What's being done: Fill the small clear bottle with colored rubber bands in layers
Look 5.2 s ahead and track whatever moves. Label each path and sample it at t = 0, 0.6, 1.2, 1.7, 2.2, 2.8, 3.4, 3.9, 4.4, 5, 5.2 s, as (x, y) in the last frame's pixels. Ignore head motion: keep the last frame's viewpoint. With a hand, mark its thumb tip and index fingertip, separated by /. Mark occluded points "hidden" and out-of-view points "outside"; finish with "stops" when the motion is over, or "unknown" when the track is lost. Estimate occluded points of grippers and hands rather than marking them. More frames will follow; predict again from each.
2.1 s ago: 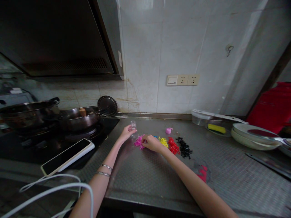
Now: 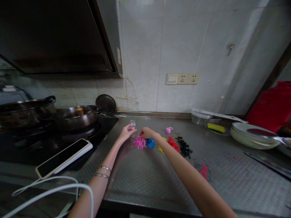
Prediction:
pink rubber band: hidden hidden (140, 131) (135, 115) (131, 117) hidden hidden hidden hidden hidden hidden
right hand: (142, 137)/(140, 136) (142, 136)/(141, 136) (141, 132)/(140, 132) (136, 117)/(135, 117) (132, 119)/(132, 119) (139, 122)/(138, 122) (147, 143)/(142, 138) (144, 139)/(140, 138) (141, 142)/(140, 137) (141, 138)/(138, 139) (140, 137)/(138, 137)

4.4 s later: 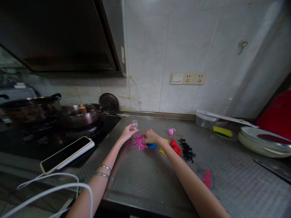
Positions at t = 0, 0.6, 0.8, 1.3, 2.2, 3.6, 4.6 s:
right hand: (143, 142)/(142, 137) (142, 139)/(140, 139) (141, 137)/(140, 137) (141, 121)/(140, 122) (133, 119)/(133, 118) (147, 136)/(145, 136) (147, 134)/(145, 134)

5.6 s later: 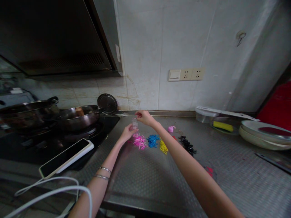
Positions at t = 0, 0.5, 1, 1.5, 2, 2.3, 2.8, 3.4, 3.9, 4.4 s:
small clear bottle: (135, 126) (135, 128) (137, 126) (144, 125) stops
bunch of pink rubber bands: hidden hidden hidden hidden hidden (138, 138) (138, 118) (143, 117) hidden hidden
left hand: (138, 130)/(137, 126) (138, 130)/(137, 125) (134, 132)/(134, 128) (138, 141)/(137, 138) (140, 140)/(140, 139) (138, 137)/(139, 137) (139, 118)/(139, 118) (143, 118)/(144, 118) (141, 113)/(141, 113) (139, 134)/(139, 134)
right hand: (139, 118)/(135, 116) (135, 123)/(135, 117) (135, 126)/(136, 124) (141, 124)/(143, 122) (142, 126)/(144, 124) stops

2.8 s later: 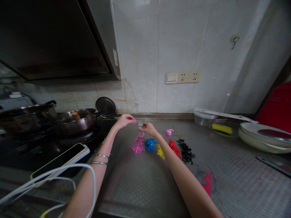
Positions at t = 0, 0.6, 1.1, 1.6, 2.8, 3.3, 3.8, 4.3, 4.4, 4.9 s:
bunch of pink rubber bands: hidden hidden hidden hidden (136, 144) (133, 125) (140, 118) hidden hidden hidden
left hand: (136, 121)/(136, 121) (140, 121)/(141, 121) (138, 116)/(139, 116) (136, 137)/(137, 137) (136, 144)/(136, 145) (134, 126)/(132, 127) (140, 121)/(140, 120) (141, 118)/(141, 120) (141, 117)/(141, 118) (142, 128)/(142, 125)

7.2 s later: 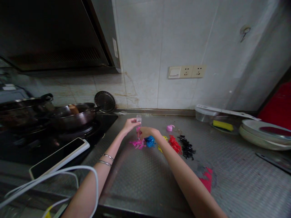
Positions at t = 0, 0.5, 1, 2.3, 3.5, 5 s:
bunch of pink rubber bands: hidden hidden hidden hidden (136, 139) (135, 119)
left hand: (141, 123)/(140, 121) (141, 123)/(140, 122) (141, 123)/(141, 122) (142, 124)/(141, 123) (136, 136)/(137, 136) (134, 121)/(134, 122)
right hand: (143, 140)/(139, 139) (140, 137)/(136, 136) (140, 127)/(138, 128) (142, 116)/(141, 115) (137, 121)/(139, 118) (137, 122)/(139, 118)

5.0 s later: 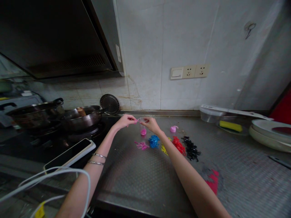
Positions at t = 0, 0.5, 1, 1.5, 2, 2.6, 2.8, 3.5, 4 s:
left hand: (137, 122)/(137, 123) (142, 116)/(141, 117) (143, 117)/(143, 118) (136, 127)/(138, 125) (138, 128)/(138, 128) (139, 115)/(140, 116) (139, 117)/(142, 116) (145, 130)/(145, 125) (144, 130)/(144, 126)
right hand: (140, 123)/(142, 120) (140, 123)/(141, 119) (141, 123)/(142, 120) (140, 123)/(142, 119) (140, 122)/(142, 119) (141, 123)/(142, 119) (141, 122)/(142, 119) (141, 123)/(142, 119) (149, 114)/(147, 113)

